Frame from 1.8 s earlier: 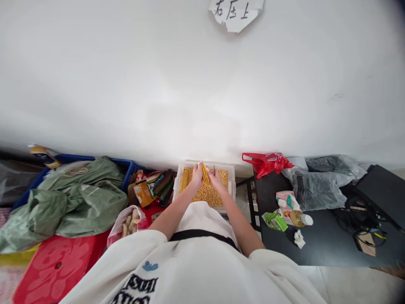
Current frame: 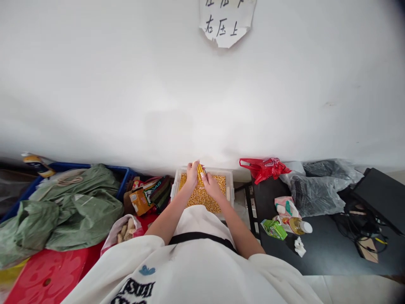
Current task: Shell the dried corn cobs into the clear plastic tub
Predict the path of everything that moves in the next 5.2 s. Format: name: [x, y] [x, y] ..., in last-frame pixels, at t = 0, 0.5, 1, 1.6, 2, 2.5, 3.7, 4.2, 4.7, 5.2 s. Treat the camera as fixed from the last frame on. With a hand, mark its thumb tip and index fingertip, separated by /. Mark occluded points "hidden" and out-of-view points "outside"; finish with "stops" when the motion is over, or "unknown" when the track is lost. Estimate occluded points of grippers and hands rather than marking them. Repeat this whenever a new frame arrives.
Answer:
partly shelled corn cob: [201, 175] [200, 177] [204, 175] [204, 180] [204, 181] [205, 182] [197, 179] [201, 178] [200, 176] [204, 185]
green-handled screwdriver: [205, 171] [207, 173] [210, 174] [210, 174] [210, 174] [210, 174] [209, 178] [213, 176] [216, 174] [211, 174]
right hand: [203, 177]/[203, 180] [203, 178]/[201, 181] [205, 175]/[205, 177] [209, 172]/[204, 174] [206, 172]/[203, 174] [207, 171]/[204, 177] [204, 181]/[206, 183] [208, 177]/[210, 180] [217, 179]/[213, 174] [211, 176]/[214, 173]

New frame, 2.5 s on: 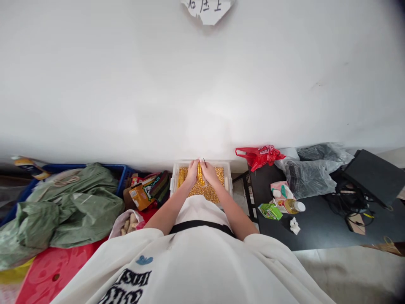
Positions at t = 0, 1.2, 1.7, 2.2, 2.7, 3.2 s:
left hand: [199, 160]/[201, 161] [186, 156]/[188, 160] [189, 156]/[192, 160] [186, 156]/[191, 159] [203, 159]/[205, 161] [192, 158]/[195, 160]
right hand: [201, 161]/[200, 167] [199, 170]/[202, 172] [204, 166]/[205, 169] [213, 168]/[208, 163] [206, 165]/[209, 163] unknown

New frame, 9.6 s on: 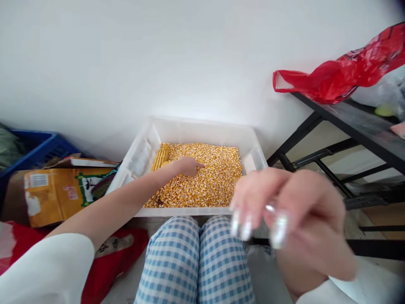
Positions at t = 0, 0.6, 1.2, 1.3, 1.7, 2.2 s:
green-handled screwdriver: [199, 167] [194, 165] [180, 139] [177, 138] [179, 138] [198, 139]
left hand: [195, 172]/[204, 166] [192, 171]/[194, 171] [183, 143]/[182, 142] [180, 141]/[180, 140] [181, 141]/[181, 140] [196, 122]/[200, 126]
right hand: [281, 209]/[281, 236] [215, 167]/[202, 169] [191, 204]/[181, 204] [194, 197]/[183, 199] [214, 159]/[208, 154] [205, 135]/[197, 146]

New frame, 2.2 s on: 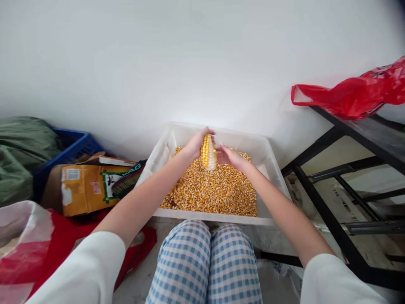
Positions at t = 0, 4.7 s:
partly shelled corn cob: [209, 152] [206, 162]
left hand: [214, 131]/[217, 134] [203, 140]/[210, 144]
right hand: [221, 143]/[212, 152] [212, 153]/[215, 156]

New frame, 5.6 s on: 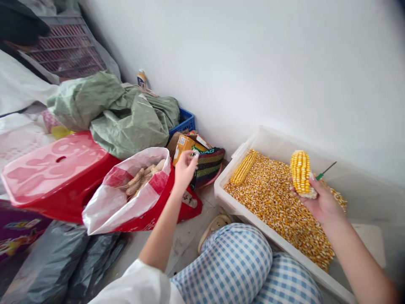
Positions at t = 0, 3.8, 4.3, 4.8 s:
partly shelled corn cob: [301, 174] [295, 177] [313, 172] [334, 163]
green-handled screwdriver: [323, 172] [313, 175] [351, 180] [383, 163]
right hand: [308, 177]/[301, 174] [301, 179]/[293, 175] [323, 179]/[328, 180] [359, 165]/[344, 167]

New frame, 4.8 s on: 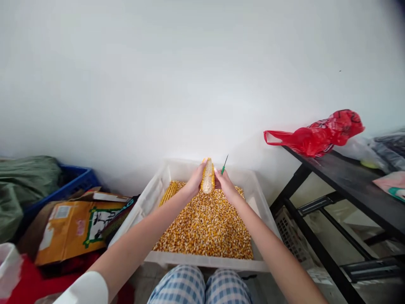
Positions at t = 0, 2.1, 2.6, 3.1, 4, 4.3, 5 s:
partly shelled corn cob: [208, 176] [207, 188] [211, 193] [212, 199] [218, 195] stops
green-handled screwdriver: [224, 166] [217, 184] [228, 177] hidden hidden [207, 187] [207, 187]
right hand: [214, 173]/[215, 176] [205, 192]/[208, 185] [223, 178]/[221, 186] [218, 181]/[212, 189] [224, 178]/[225, 185] [224, 179]/[226, 187] [227, 177]/[228, 185]

